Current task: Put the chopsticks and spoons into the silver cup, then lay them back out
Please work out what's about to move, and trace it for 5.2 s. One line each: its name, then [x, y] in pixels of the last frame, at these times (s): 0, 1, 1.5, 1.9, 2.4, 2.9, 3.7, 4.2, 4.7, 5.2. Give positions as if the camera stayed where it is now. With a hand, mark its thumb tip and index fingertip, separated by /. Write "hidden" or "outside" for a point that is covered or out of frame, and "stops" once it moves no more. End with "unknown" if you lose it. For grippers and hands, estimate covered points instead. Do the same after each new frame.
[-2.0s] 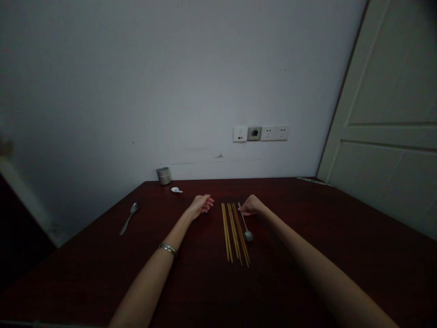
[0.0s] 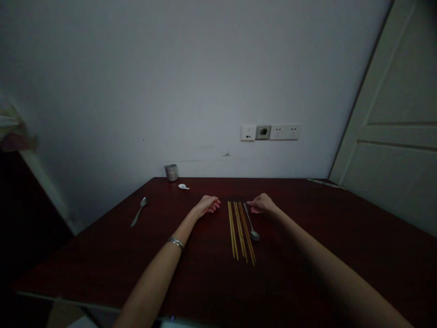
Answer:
metal spoon with flared handle: [139, 211] [138, 211] [143, 203] [147, 196] [235, 185] [259, 191] [253, 198] [261, 211] [261, 209] [256, 215]
left hand: [218, 198]/[220, 203] [144, 207]/[138, 208] unknown
right hand: [247, 202]/[251, 206] [263, 208]/[265, 203] [264, 208]/[265, 203] [264, 207]/[265, 203] [245, 208]/[243, 200] [252, 204]/[251, 207] [261, 197]/[265, 204] [261, 188]/[260, 190] [259, 192]/[259, 192] [252, 200]/[254, 200]

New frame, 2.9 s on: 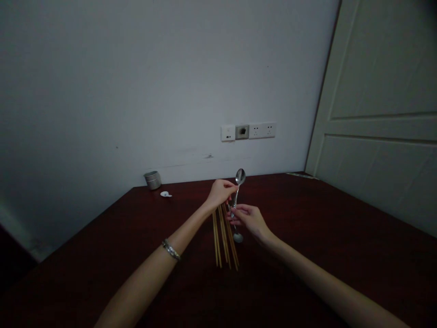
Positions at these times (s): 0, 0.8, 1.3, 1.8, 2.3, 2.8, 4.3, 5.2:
metal spoon with flared handle: [236, 193] [230, 203] [238, 215] [242, 211] [239, 216] [239, 218] [240, 223] [240, 223]
left hand: [238, 187]/[238, 190] [233, 204]/[235, 203] [241, 205]/[240, 205] [214, 195]/[214, 198] [205, 196]/[207, 201] [205, 198]/[206, 204] [197, 192]/[199, 197] [171, 198]/[174, 197]
right hand: [231, 208]/[231, 210] [238, 200]/[243, 206] [237, 190]/[238, 192] [240, 193]/[240, 193] [235, 201]/[236, 202] [232, 207]/[236, 207] [251, 197]/[253, 203] [250, 199]/[252, 205]

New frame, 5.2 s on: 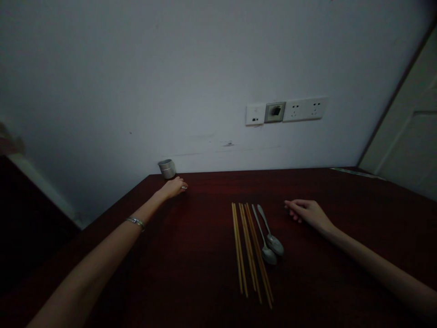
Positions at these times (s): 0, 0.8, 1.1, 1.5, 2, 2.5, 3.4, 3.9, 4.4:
white ceramic soup spoon: [183, 187] [197, 173] [213, 177] [237, 201] [258, 217] [274, 214] [276, 221] stops
left hand: [185, 190]/[188, 189] [195, 166]/[195, 165] [211, 158]/[211, 160] [240, 176]/[237, 180] [261, 190]/[255, 195] [237, 185]/[236, 190] [222, 192]/[223, 198] [223, 194]/[224, 200] [224, 195]/[225, 201]
right hand: [285, 202]/[286, 209] [287, 199]/[287, 208] [288, 198]/[287, 207] [276, 200]/[273, 202] [261, 207]/[259, 212] [273, 207]/[274, 213] [274, 217]/[278, 221] stops

